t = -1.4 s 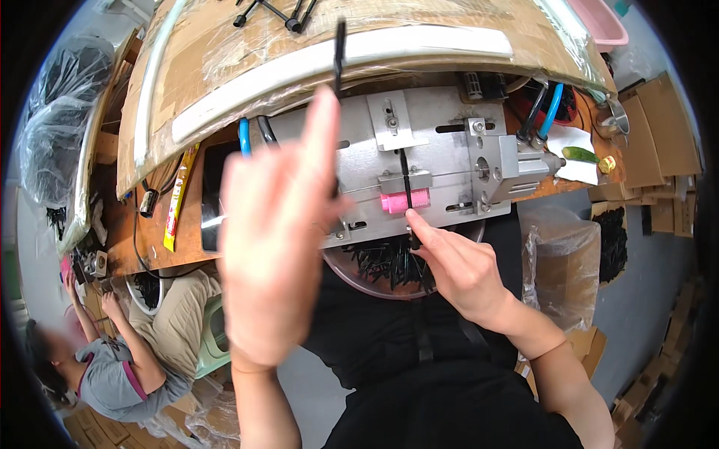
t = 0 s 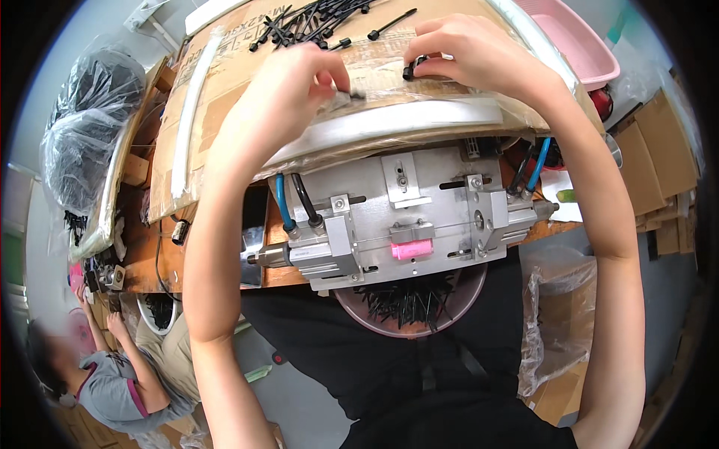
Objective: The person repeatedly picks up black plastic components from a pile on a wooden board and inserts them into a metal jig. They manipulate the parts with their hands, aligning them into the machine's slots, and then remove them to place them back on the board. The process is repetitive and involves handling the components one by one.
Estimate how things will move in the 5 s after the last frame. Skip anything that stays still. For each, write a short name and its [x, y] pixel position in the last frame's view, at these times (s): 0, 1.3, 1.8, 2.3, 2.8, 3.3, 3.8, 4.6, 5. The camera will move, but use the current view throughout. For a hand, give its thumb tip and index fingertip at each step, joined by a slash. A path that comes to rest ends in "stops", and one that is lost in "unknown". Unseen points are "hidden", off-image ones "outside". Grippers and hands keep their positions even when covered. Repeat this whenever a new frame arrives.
black plastic mascara wand: [346, 97] [417, 255] hidden hidden hidden hidden hidden hidden hidden
black plastic mascara wand: [420, 63] [462, 240] [414, 236] [414, 242] hidden hidden hidden hidden hidden
black plastic mascara wand: hidden [452, 85] [452, 85] [416, 84] [525, 85] [511, 154] [413, 236] hidden hidden
black plastic mascara wand: hidden hidden hidden [351, 67] [387, 227] [407, 230] hidden hidden hidden
black plastic mascara wand: hidden hidden hidden hidden [258, 89] [258, 89] [258, 89] [309, 78] [373, 185]
black plastic mascara wand: hidden hidden hidden hidden hidden hidden hidden [393, 52] [499, 54]
left hand: [333, 93]/[331, 82] [397, 226]/[420, 173] [342, 55]/[334, 41] [337, 71]/[337, 57] [389, 285]/[403, 250] [402, 296]/[419, 245] [388, 308]/[399, 255] [278, 114]/[286, 92] [364, 255]/[380, 201]
right hand: [418, 71]/[412, 62] [450, 289]/[461, 244] [413, 293]/[412, 249] [424, 79]/[423, 72] [526, 93]/[511, 69] [485, 243]/[495, 220] [413, 289]/[415, 245] [396, 50]/[388, 41] [541, 78]/[520, 63]

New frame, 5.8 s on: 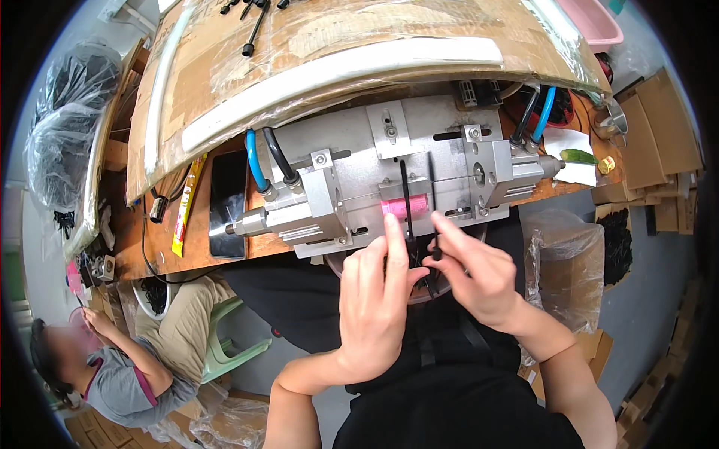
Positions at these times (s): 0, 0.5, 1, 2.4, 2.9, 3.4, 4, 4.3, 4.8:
black plastic mascara wand: [433, 202] [403, 197] hidden hidden hidden hidden hidden hidden hidden
black plastic mascara wand: hidden hidden [308, 14] [405, 199] [403, 205] hidden hidden hidden hidden
black plastic mascara wand: hidden hidden hidden [326, 16] [292, 45] [406, 191] [405, 200] [405, 200] hidden
black plastic mascara wand: hidden hidden hidden [356, 14] [356, 14] [387, 104] [412, 203] [410, 197] [408, 197]
black plastic mascara wand: hidden hidden hidden [319, 27] [319, 27] [319, 27] [319, 27] [351, 45] [316, 64]
left hand: [412, 269]/[399, 214] [351, 248]/[333, 182] [231, 79]/[238, 67] [333, 24]/[333, 7] [261, 96]/[269, 65] [414, 259]/[414, 209] [344, 46]/[332, 12] [371, 55]/[359, 51] [341, 116]/[339, 59]
right hand: [433, 256]/[435, 212] [418, 258]/[406, 197] [317, 12]/[304, 8] [414, 253]/[409, 208] [420, 31]/[415, 12] outside [418, 264]/[419, 217] [413, 254]/[415, 205] [409, 253]/[411, 203]

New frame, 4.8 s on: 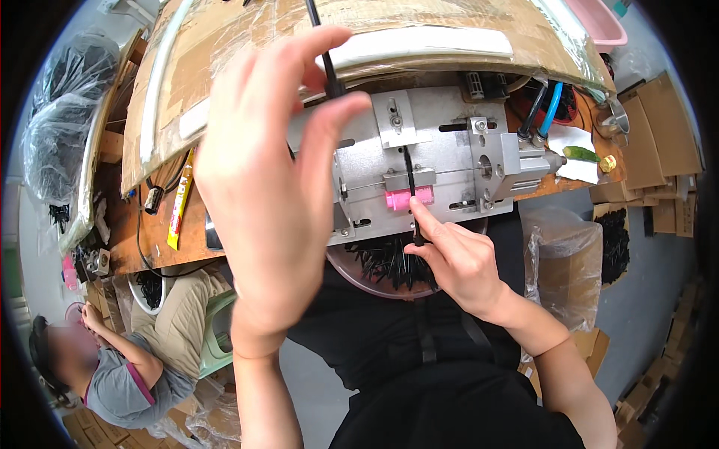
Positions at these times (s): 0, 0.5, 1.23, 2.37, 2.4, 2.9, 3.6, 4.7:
black plastic mascara wand: [322, 45] [407, 178] hidden hidden hidden hidden hidden hidden
black plastic mascara wand: hidden hidden hidden [271, 53] [268, 54] [384, 171] [409, 176] hidden
black plastic mascara wand: hidden hidden hidden hidden hidden hidden [609, 32] [410, 198]
black plastic mascara wand: hidden hidden hidden [232, 63] [232, 63] [232, 63] [232, 63] [337, 200]
left hand: [347, 100]/[348, 39] [412, 246]/[416, 196] outside [243, 103]/[259, 75] [243, 105]/[260, 75] [387, 259]/[397, 194] [412, 241]/[418, 196] [332, 207]/[304, 171]
right hand: [411, 246]/[415, 194] [460, 228]/[475, 177] outside outside outside unknown

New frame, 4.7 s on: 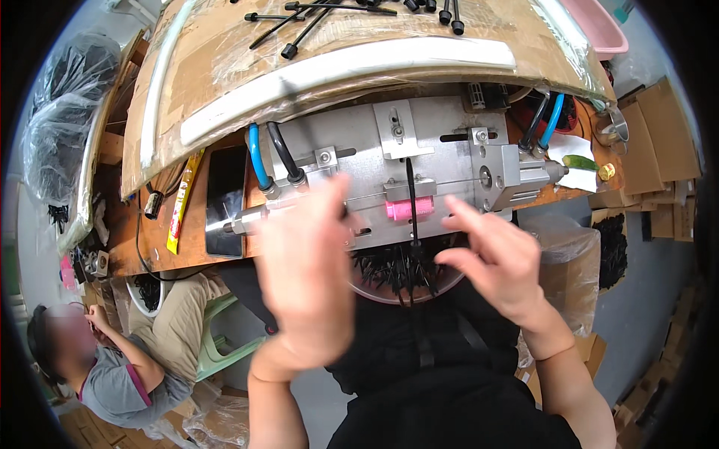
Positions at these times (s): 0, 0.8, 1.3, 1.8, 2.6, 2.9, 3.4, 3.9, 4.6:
black plastic mascara wand: [342, 209] [417, 220] hidden hidden hidden hidden hidden hidden hidden
black plastic mascara wand: [342, 7] [354, 10] [321, 46] [406, 187] hidden hidden hidden hidden hidden
black plastic mascara wand: hidden hidden hidden [609, 24] [412, 199] [411, 204] hidden hidden hidden
black plastic mascara wand: hidden hidden hidden hidden [342, 13] [325, 66] [407, 184] [415, 202] hidden
black plastic mascara wand: [456, 11] [456, 11] [456, 11] [456, 11] [456, 11] [456, 11] [437, 14] [470, 181] [412, 213]
black plastic mascara wand: [309, 29] [309, 29] [309, 29] [309, 29] [309, 29] [309, 29] [309, 29] [309, 29] [395, 174]
left hand: [336, 214]/[310, 179] [295, 8]/outside [279, 94]/[303, 65] [423, 257]/[427, 201] [332, 17]/outside [333, 76]/[322, 58] [398, 257]/[411, 206] [376, 164]/[388, 103] [391, 258]/[395, 197]
right hand: [438, 260]/[450, 199] outside outside [631, 59]/[611, 27] [415, 257]/[414, 209] [500, 87]/[480, 58] [454, 17]/[441, 5] [463, 244]/[467, 229] [471, 175]/[466, 135]

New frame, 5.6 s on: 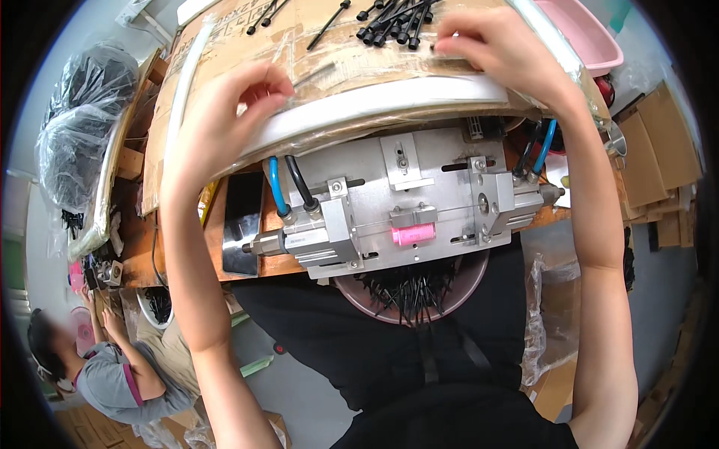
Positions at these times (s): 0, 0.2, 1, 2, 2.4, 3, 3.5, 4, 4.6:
black plastic mascara wand: [306, 80] [298, 92] hidden hidden hidden hidden hidden hidden hidden
black plastic mascara wand: [438, 46] [496, 40] [415, 222] hidden hidden hidden hidden hidden hidden
black plastic mascara wand: hidden hidden [268, 67] [247, 176] [269, 177] [273, 175] [281, 171] [281, 166] [270, 165]
left hand: [271, 99]/[279, 88] [276, 120]/[286, 106] [267, 96]/[270, 88] [259, 218]/[236, 163] [278, 227]/[264, 165] [285, 220]/[267, 163] [292, 218]/[281, 162] [295, 210]/[279, 159] [281, 215]/[268, 158]
right hand: [445, 43]/[448, 39] [496, 55]/[486, 38] [419, 282]/[420, 229] [573, 180]/[574, 175] [548, 142]/[544, 136] [548, 138]/[542, 126] [538, 131]/[531, 122] [540, 136]/[528, 130] [543, 132]/[536, 124]

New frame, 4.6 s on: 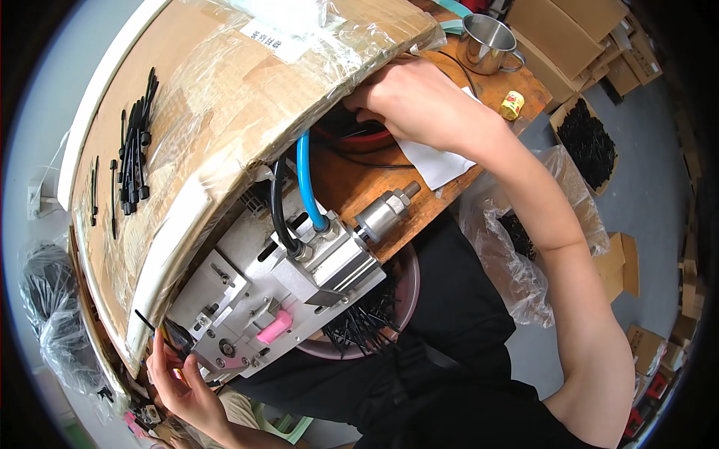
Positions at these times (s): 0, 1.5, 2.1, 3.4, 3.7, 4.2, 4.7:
black plastic mascara wand: [157, 332] [307, 340] [274, 360] [287, 395] [287, 386] [293, 388] [288, 395]
small black brush tip: hidden [270, 318] [234, 324] hidden hidden hidden hidden
left hand: [189, 357]/[152, 331] [326, 373]/[294, 361] [308, 388]/[260, 378] [353, 429]/[298, 399] [347, 408]/[301, 396] [351, 421]/[301, 400] [353, 420]/[307, 404]
right hand: [375, 104]/[360, 102] [264, 333]/[255, 308] [242, 315]/[213, 310] [247, 384]/[243, 377] [255, 391]/[243, 371] [266, 398]/[256, 377] [234, 384]/[242, 374]

